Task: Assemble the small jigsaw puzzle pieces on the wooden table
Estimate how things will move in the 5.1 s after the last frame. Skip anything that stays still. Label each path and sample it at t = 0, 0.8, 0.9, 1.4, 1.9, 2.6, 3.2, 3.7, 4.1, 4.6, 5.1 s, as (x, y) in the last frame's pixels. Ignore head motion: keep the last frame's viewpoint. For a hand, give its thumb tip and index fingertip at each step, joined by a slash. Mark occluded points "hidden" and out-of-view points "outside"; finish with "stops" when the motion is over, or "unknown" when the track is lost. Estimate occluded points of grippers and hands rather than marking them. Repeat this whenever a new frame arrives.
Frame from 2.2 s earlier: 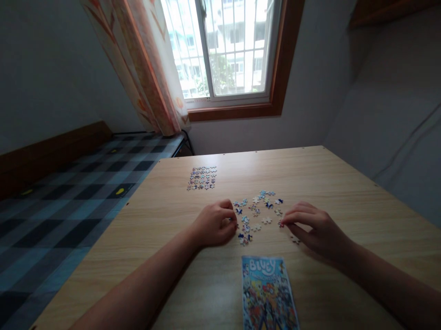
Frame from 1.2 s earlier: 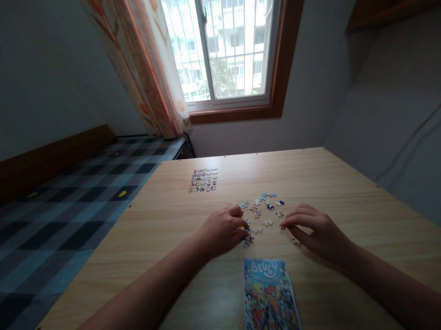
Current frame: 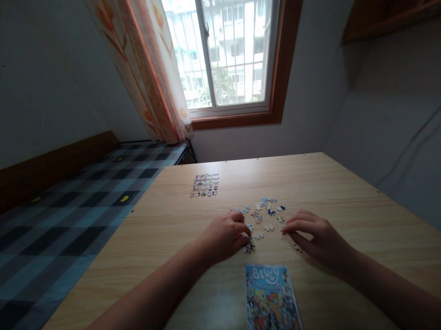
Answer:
pale blue jigsaw piece: (250, 228) (250, 228) (250, 228) (250, 229) (250, 229) (248, 230) (191, 190) (180, 197) hidden hidden hidden
left hand: (247, 239)/(250, 240) (245, 238)/(251, 238) (246, 239)/(251, 239) (245, 237)/(251, 238) (248, 238)/(251, 237) (247, 240)/(247, 236) (190, 189)/(191, 190) (177, 198)/(179, 196) (180, 195)/(179, 190) (187, 180)/(187, 177) (188, 181)/(188, 180)

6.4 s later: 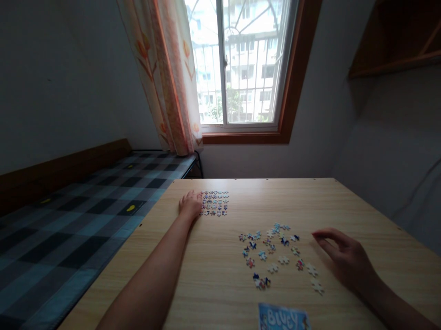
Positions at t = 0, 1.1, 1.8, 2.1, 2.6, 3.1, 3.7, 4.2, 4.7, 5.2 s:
sky-blue jigsaw piece: (286, 227) (289, 217) (281, 190) (279, 194) (271, 191) stops
light blue jigsaw piece: (277, 226) (277, 226) (277, 226) (277, 226) (277, 226) (277, 226) (281, 195) (278, 193) (275, 191) (276, 190)
left hand: (200, 195)/(200, 193) (186, 196)/(188, 191) (185, 198)/(189, 193) (185, 198)/(189, 193) (188, 197)/(190, 193) stops
right hand: (317, 239)/(314, 237) (295, 216)/(288, 215) (285, 193)/(279, 191) (283, 196)/(278, 195) (275, 196)/(270, 191) (276, 219)/(271, 192) (282, 196)/(280, 191) (278, 194)/(277, 196) (276, 194)/(274, 193) (276, 193)/(273, 193)

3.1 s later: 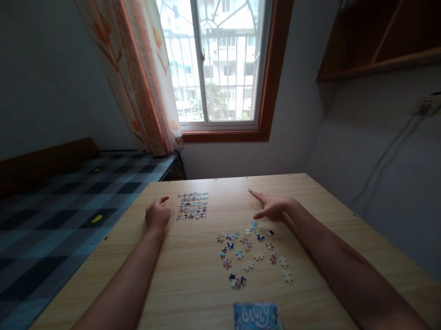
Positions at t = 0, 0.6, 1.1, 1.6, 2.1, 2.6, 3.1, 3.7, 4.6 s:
light blue jigsaw piece: (254, 224) (258, 194) (256, 192) (254, 190) stops
blue patterned jigsaw piece: (236, 235) (236, 235) (236, 235) (236, 235) (236, 235) (236, 235) (238, 229) (247, 211) (264, 192)
right hand: (255, 218)/(250, 191) (260, 195)/(258, 190) (257, 193)/(256, 195) (255, 193)/(253, 192) (255, 192)/(253, 192) (247, 201)/(245, 201) (242, 224)/(237, 228) (248, 211)/(246, 212) (269, 192)/(264, 192)

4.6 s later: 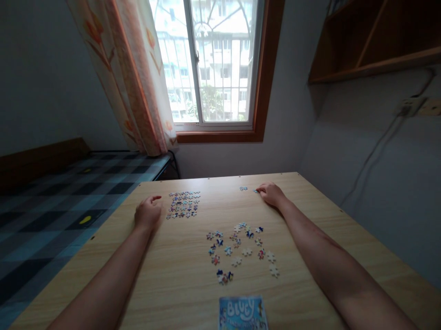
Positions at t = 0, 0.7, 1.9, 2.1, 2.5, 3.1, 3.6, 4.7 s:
blue and white jigsaw piece: (243, 225) (243, 225) (243, 225) (243, 225) (243, 225) (247, 210) (256, 190) (254, 188)
right hand: (261, 191)/(256, 192) (255, 192)/(251, 188) (252, 194)/(249, 186) (252, 194)/(248, 187) (249, 193)/(246, 189) (249, 213)/(249, 212) (257, 193)/(255, 191) (256, 190)/(252, 188)

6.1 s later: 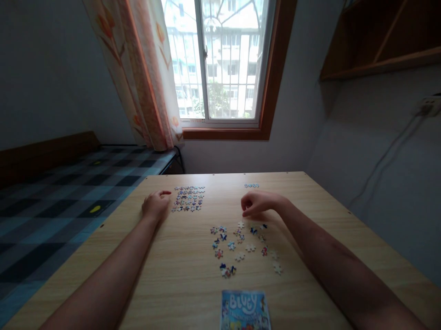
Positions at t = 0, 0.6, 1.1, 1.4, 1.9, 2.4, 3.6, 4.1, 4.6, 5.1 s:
whitish jigsaw piece: (241, 225) (242, 219) (263, 184) (267, 187) (265, 186) stops
dark multicolored jigsaw piece: (214, 230) (214, 230) (214, 230) (214, 230) (214, 230) (214, 230) (214, 230) (225, 208) (247, 192) (247, 190)
right hand: (245, 215)/(247, 211) (247, 223)/(242, 221) (263, 185)/(260, 185) (269, 188)/(265, 188) (267, 188)/(265, 187) (263, 188)/(260, 185) (237, 199)/(231, 201) (232, 211)/(228, 213) (257, 188)/(249, 186) (251, 192)/(246, 192)

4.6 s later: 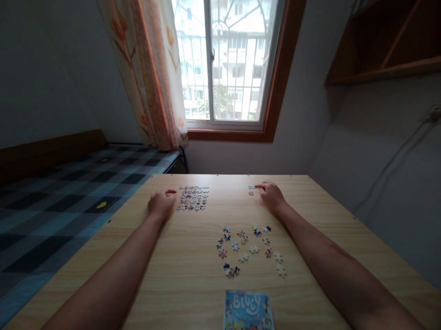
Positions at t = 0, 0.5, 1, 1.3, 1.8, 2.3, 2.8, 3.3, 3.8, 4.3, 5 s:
cream and blue jigsaw piece: (256, 226) (256, 226) (256, 226) (256, 226) (255, 223) (254, 216) (254, 210) (257, 198) (257, 193) stops
right hand: (261, 190)/(253, 188) (255, 193)/(250, 193) (256, 193)/(251, 192) (258, 195)/(251, 192) (254, 221)/(254, 213) (254, 213)/(253, 210) (253, 212)/(252, 213) (260, 200)/(256, 200) (259, 199)/(257, 193) stops

